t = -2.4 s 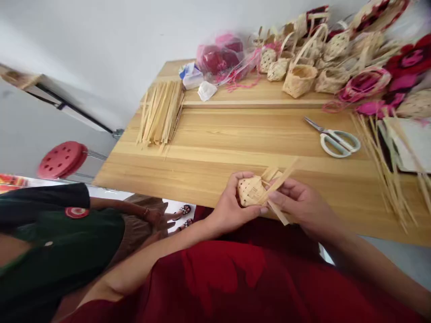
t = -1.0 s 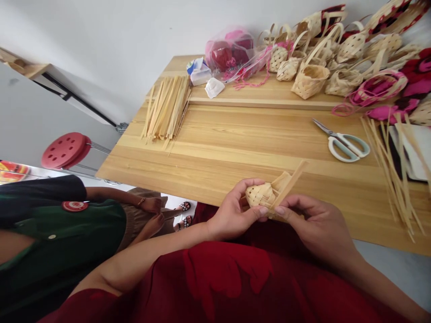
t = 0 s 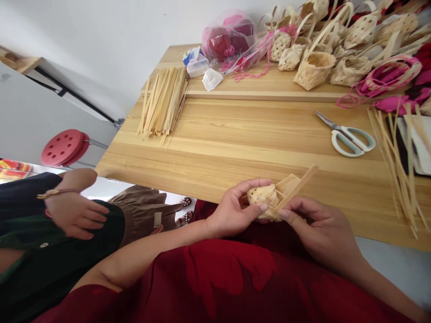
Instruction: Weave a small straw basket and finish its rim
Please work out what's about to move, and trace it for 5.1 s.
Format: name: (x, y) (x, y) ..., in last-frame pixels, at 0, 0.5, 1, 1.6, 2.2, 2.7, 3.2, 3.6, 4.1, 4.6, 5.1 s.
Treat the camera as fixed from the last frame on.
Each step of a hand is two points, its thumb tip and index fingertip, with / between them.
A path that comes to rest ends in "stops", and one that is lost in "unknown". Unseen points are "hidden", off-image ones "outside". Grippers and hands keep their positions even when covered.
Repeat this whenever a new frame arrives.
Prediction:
small unfinished straw basket with loose strip ends: (265, 199) (266, 197) (265, 199) (263, 198) (263, 196) (263, 193) (264, 194) (261, 191) (254, 187) (257, 187) (260, 185)
left hand: (277, 206)/(272, 183) (278, 207)/(271, 182) (280, 208)/(272, 182) (281, 205)/(271, 182) (275, 196)/(269, 178) (265, 188)/(262, 176) (266, 189)/(259, 175) (276, 209)/(258, 169) (271, 206)/(256, 169) stops
right hand: (279, 207)/(282, 219) (280, 209)/(283, 219) (278, 207)/(280, 215) (277, 208)/(280, 218) (278, 207)/(280, 217) (279, 201)/(275, 194) (276, 194)/(282, 203) (274, 189)/(282, 200) (270, 201)/(262, 189) (265, 200)/(260, 185) (268, 191)/(259, 186)

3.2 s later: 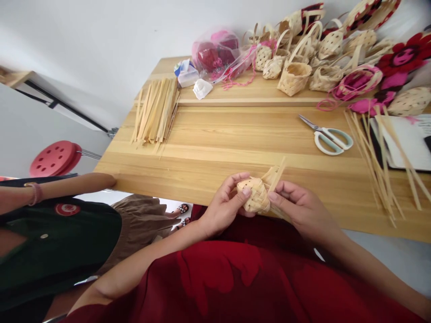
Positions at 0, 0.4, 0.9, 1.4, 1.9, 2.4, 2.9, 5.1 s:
small unfinished straw basket with loose strip ends: (255, 195) (251, 192) (245, 189) (248, 188) (250, 186) (248, 182) (249, 180) (247, 176)
left hand: (255, 189)/(249, 177) (265, 208)/(248, 171) (261, 205)/(246, 171) (263, 208)/(248, 172) (262, 206)/(247, 173) (262, 205)/(246, 170) (260, 199)/(246, 167) unknown
right hand: (265, 194)/(271, 202) (262, 189)/(270, 199) (259, 201)/(252, 190) (255, 200)/(250, 187) (256, 191)/(250, 188) (254, 188)/(246, 189) (258, 177)/(246, 184) (250, 177)/(251, 173)

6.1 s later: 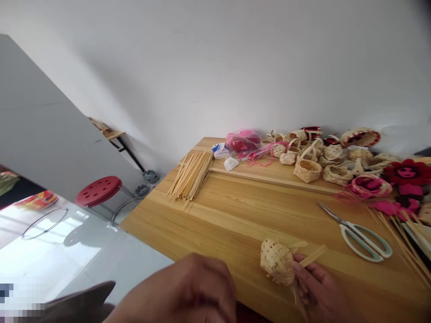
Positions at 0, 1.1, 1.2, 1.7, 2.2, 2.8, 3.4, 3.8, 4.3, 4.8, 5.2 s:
small unfinished straw basket with loose strip ends: (278, 261) (270, 257) (269, 259) (273, 272) (272, 280) (272, 278) stops
left hand: (215, 304)/(224, 303) (277, 284)/(265, 237) (280, 288)/(266, 240) (285, 301)/(272, 250) (285, 313)/(271, 262) (288, 316)/(276, 254) (286, 311)/(270, 256) (286, 303)/(269, 258) (287, 301)/(270, 255) (287, 300)/(272, 261) (289, 300)/(272, 261)
right hand: (294, 259)/(289, 261) (283, 260)/(281, 269) (285, 261)/(283, 274) (280, 292)/(274, 285) (278, 300)/(272, 289) (279, 301)/(279, 309) (280, 287)/(282, 289) (280, 280)/(283, 299) (285, 280)/(288, 300) (286, 276)/(288, 291) (286, 284)/(288, 293)

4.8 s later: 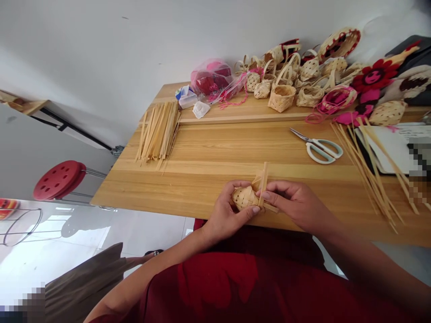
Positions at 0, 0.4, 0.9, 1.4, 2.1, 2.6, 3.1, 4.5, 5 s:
left hand: (260, 208)/(248, 187) (262, 208)/(248, 186) (263, 217)/(254, 191) (260, 204)/(245, 183) (260, 207)/(247, 185) (262, 215)/(260, 189) (258, 196)/(247, 187) (245, 181)/(242, 184) (244, 186)/(237, 195)
right hand: (259, 193)/(262, 203) (259, 198)/(262, 204) (259, 209)/(264, 213) (259, 193)/(262, 198) (262, 191)/(260, 198) (256, 206)/(265, 207) (263, 189)/(259, 188) (253, 201)/(252, 191) (252, 199)/(252, 194)

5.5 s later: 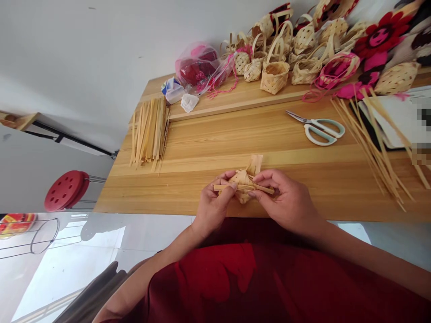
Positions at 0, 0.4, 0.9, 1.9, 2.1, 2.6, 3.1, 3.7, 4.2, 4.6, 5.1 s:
small unfinished straw basket with loose strip ends: (242, 186) (243, 189) (243, 193) (242, 198) (242, 199) (245, 204) (242, 191) (245, 194) (247, 196) (247, 195) (245, 191)
left hand: (236, 183)/(232, 196) (237, 184)/(230, 198) (236, 184)/(234, 186) (236, 187)/(231, 197) (236, 188)/(232, 196) (239, 192)/(235, 199) (240, 188)/(237, 193) (243, 190)/(240, 197) (243, 188)/(240, 195) (243, 187)/(239, 196) (240, 190)/(236, 194)
right hand: (253, 190)/(254, 183) (255, 188)/(254, 187) (253, 192)/(253, 192) (250, 202)/(247, 198) (250, 203)/(248, 198) (252, 205)/(251, 197) (250, 199)/(257, 189) (254, 199)/(251, 182) (251, 192)/(256, 186) (252, 189)/(257, 179) (254, 193)/(258, 193)

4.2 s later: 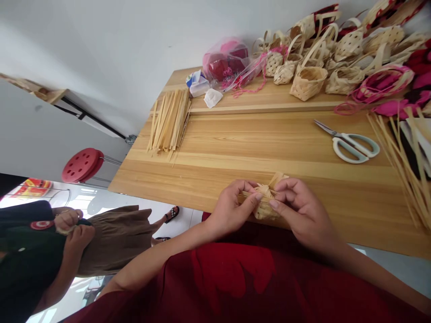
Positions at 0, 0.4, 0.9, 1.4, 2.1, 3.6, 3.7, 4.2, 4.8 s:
small unfinished straw basket with loose strip ends: (264, 202) (265, 202) (264, 197) (262, 200) (265, 200) (259, 195) (259, 195) (253, 184) (249, 181)
left hand: (261, 194)/(256, 200) (263, 192)/(256, 200) (261, 195)/(253, 199) (258, 188)/(255, 196) (260, 189)/(257, 193) (268, 207)/(263, 181) (267, 206)/(262, 181) (264, 197)/(256, 173) (259, 193)/(251, 170)
right hand: (270, 199)/(275, 193) (271, 196)/(277, 187) (272, 200)/(276, 201) (273, 203)/(272, 204) (278, 198)/(273, 196) (287, 178)/(279, 175) (289, 173)/(280, 170) (286, 173)/(272, 157) (279, 170)/(262, 159)

